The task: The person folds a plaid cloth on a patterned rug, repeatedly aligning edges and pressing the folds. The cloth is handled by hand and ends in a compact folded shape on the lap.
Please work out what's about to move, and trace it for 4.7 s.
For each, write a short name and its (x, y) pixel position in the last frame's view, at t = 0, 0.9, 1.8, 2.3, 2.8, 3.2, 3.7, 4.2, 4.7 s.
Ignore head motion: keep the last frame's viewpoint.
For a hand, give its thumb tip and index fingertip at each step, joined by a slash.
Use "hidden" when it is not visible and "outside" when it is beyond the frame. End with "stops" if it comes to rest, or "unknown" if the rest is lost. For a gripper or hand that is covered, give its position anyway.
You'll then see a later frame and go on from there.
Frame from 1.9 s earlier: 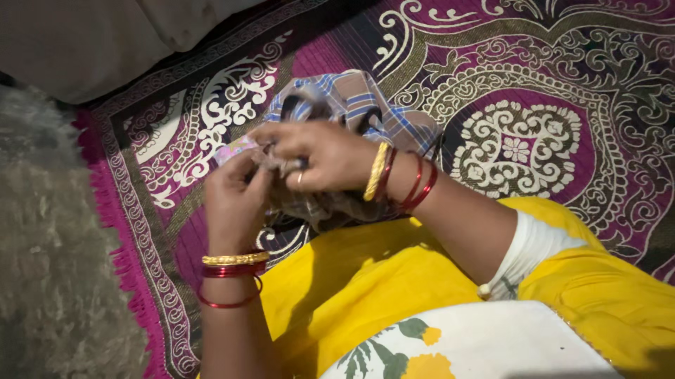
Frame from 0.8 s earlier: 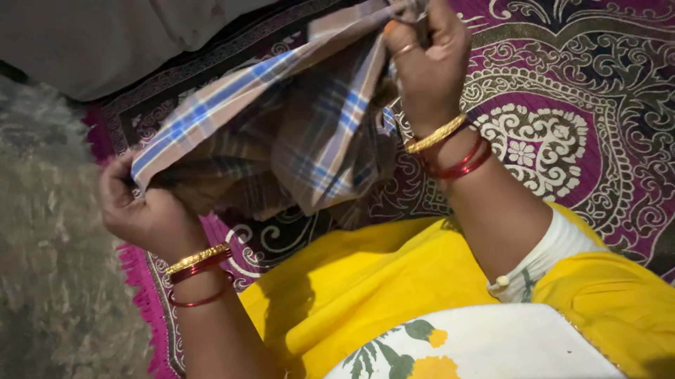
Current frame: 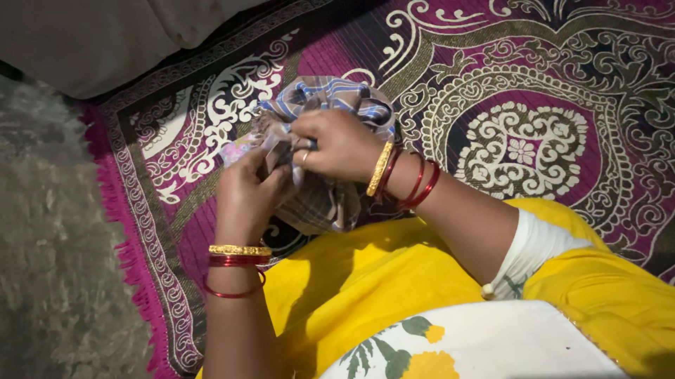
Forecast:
brown and blue plaid cloth: (316, 158) (301, 128) (319, 168) (318, 167) (314, 170) (313, 161) (300, 160) (268, 132) (303, 154)
left hand: (281, 169)/(273, 165) (185, 172)/(185, 157) (277, 160)/(278, 163) (287, 165)/(288, 163) (284, 163)/(289, 155) (287, 169)/(291, 162) (245, 158)/(260, 159) (22, 225)/(42, 203) (274, 163)/(285, 155)
right hand: (299, 157)/(310, 146) (370, 34)/(375, 29) (293, 156)/(302, 143) (296, 155)/(299, 141) (300, 160)/(297, 140) (300, 159)/(293, 132) (304, 134)/(306, 132) (429, 7)/(419, 14) (297, 155)/(287, 146)

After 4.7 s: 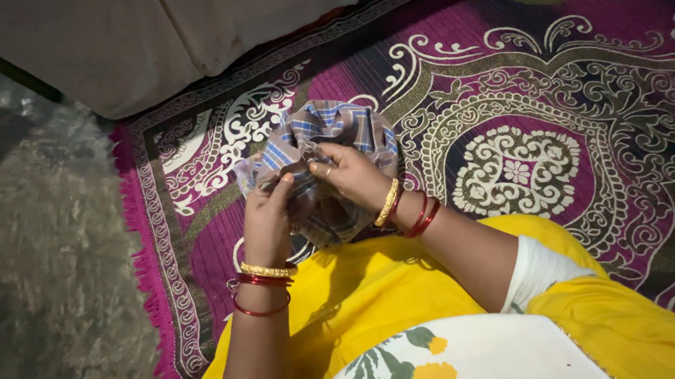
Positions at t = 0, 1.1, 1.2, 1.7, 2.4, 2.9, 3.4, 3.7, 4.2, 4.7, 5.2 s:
brown and blue plaid cloth: (314, 168) (321, 168) (320, 166) (280, 132) (312, 191) (302, 192) (303, 178) (302, 183) (304, 179) (310, 168) (308, 175)
left hand: (287, 176)/(298, 169) (298, 220)/(279, 192) (298, 215)/(291, 203) (136, 195)/(98, 181) (285, 224)/(269, 181) (218, 211)/(221, 205) (156, 203)/(162, 188) (304, 228)/(273, 203) (242, 204)/(234, 206) (312, 226)/(302, 181) (286, 206)/(286, 196)
right hand: (308, 169)/(299, 160) (356, 188)/(345, 164) (349, 184)/(357, 179) (407, 78)/(407, 63) (354, 184)/(336, 166) (365, 150)/(364, 147) (389, 85)/(385, 84) (347, 221)/(334, 174) (357, 159)/(354, 155) (339, 205)/(318, 176) (336, 181)/(317, 165)

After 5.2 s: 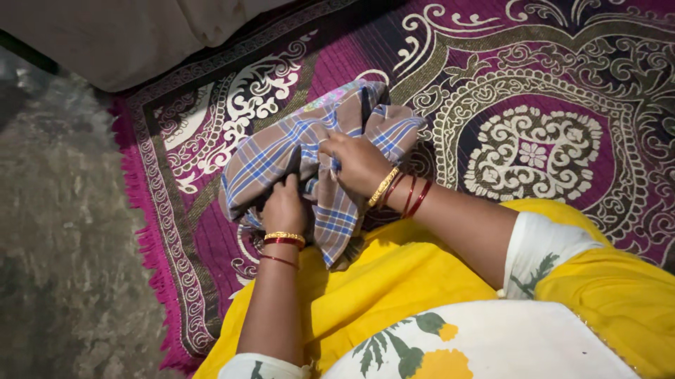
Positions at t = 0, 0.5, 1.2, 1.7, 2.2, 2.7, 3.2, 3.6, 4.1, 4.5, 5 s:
brown and blue plaid cloth: (312, 160) (283, 154) (292, 162) (325, 145) (328, 144) (332, 146) (322, 152) (313, 156) (319, 157) stops
left hand: (290, 192)/(290, 182) (191, 185)/(180, 167) (263, 186)/(259, 176) (313, 189)/(303, 166) (275, 182)/(279, 171) (315, 196)/(312, 160) (263, 182)/(255, 180) (236, 178)/(221, 160) (264, 164)/(224, 136) (275, 151)/(261, 128) (281, 153)/(279, 145)
right hand: (341, 167)/(322, 150) (348, 95)/(338, 98) (362, 129)/(353, 121) (345, 166)/(337, 142) (358, 146)/(344, 129) (345, 210)/(321, 177) (352, 128)/(350, 114) (377, 97)/(378, 94) (351, 112)/(339, 88) (346, 94)/(352, 87) (346, 99)/(343, 97)

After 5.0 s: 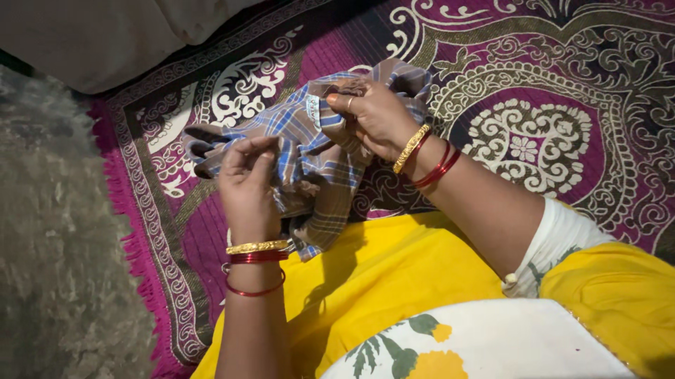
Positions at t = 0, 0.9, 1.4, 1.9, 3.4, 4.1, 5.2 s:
brown and blue plaid cloth: (311, 153) (313, 151) (312, 148) (313, 123) (315, 131) (307, 140) (320, 126)
left hand: (267, 153)/(265, 144) (296, 156)/(293, 133) (292, 144)/(290, 143) (281, 140)/(280, 142) (286, 150)/(287, 144) (288, 148)/(297, 145) (285, 145)/(294, 145)
right hand: (333, 96)/(329, 94) (309, 131)/(301, 125) (301, 143)/(294, 137) (293, 152)/(282, 140) (302, 136)/(297, 132) (301, 149)/(300, 135) (300, 145)/(292, 139)

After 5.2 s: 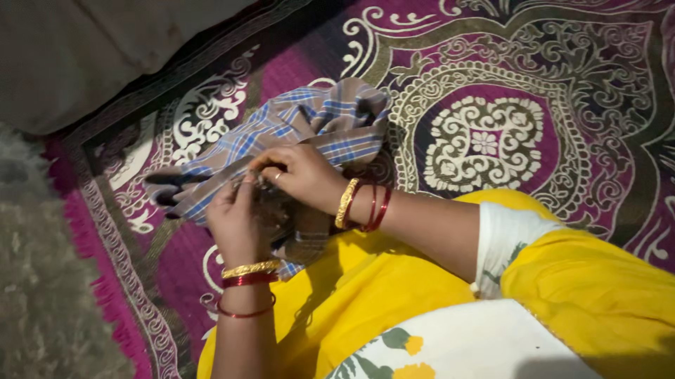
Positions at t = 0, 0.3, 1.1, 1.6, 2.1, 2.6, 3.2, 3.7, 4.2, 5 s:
brown and blue plaid cloth: (283, 153) (279, 152) (280, 155) (277, 156) (273, 167) (275, 164) (269, 175) (268, 174) (266, 176) (256, 150)
left hand: (250, 176)/(259, 174) (260, 175)/(262, 172) (262, 177)/(263, 166) (267, 180)/(265, 174) (326, 230)/(325, 232) (261, 204)/(268, 194) (175, 194)/(172, 188) (136, 192)/(132, 189) (159, 202)/(160, 194) (61, 225)/(51, 224)
right hand: (265, 175)/(255, 169) (267, 174)/(262, 166) (269, 164)/(268, 156) (267, 174)/(260, 170) (304, 153)/(309, 138) (313, 116)/(307, 109) (319, 144)/(317, 139) (328, 98)/(330, 103) (345, 147)/(341, 141) (375, 56)/(376, 34)

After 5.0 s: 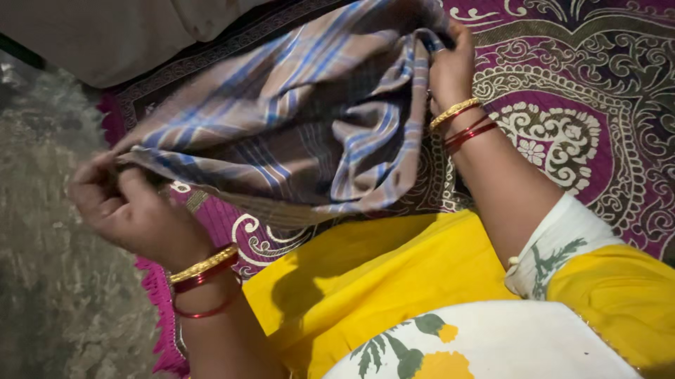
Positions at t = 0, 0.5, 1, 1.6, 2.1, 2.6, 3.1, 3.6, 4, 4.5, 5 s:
brown and blue plaid cloth: (306, 121) (336, 136) (335, 132) (350, 130) (349, 133) (346, 135) (330, 139) (346, 133) (347, 135) (335, 136) (340, 133)
left hand: (125, 161)/(118, 157) (265, 171)/(277, 160) (294, 170)/(299, 156) (283, 160)/(282, 146) (288, 150)/(290, 143) (313, 165)/(300, 157) (241, 148)/(223, 143) (281, 158)/(286, 139) (293, 153)/(285, 133) (299, 153)/(295, 142) (290, 148)/(289, 152)
right hand: (435, 44)/(440, 22) (321, 165)/(296, 121) (314, 162)/(287, 132) (300, 155)/(301, 147) (309, 132)/(308, 141) (305, 134)/(302, 143) (331, 102)/(326, 102) (301, 144)/(297, 140) (306, 143)/(301, 144) (310, 138)/(302, 138) (307, 148)/(299, 147)

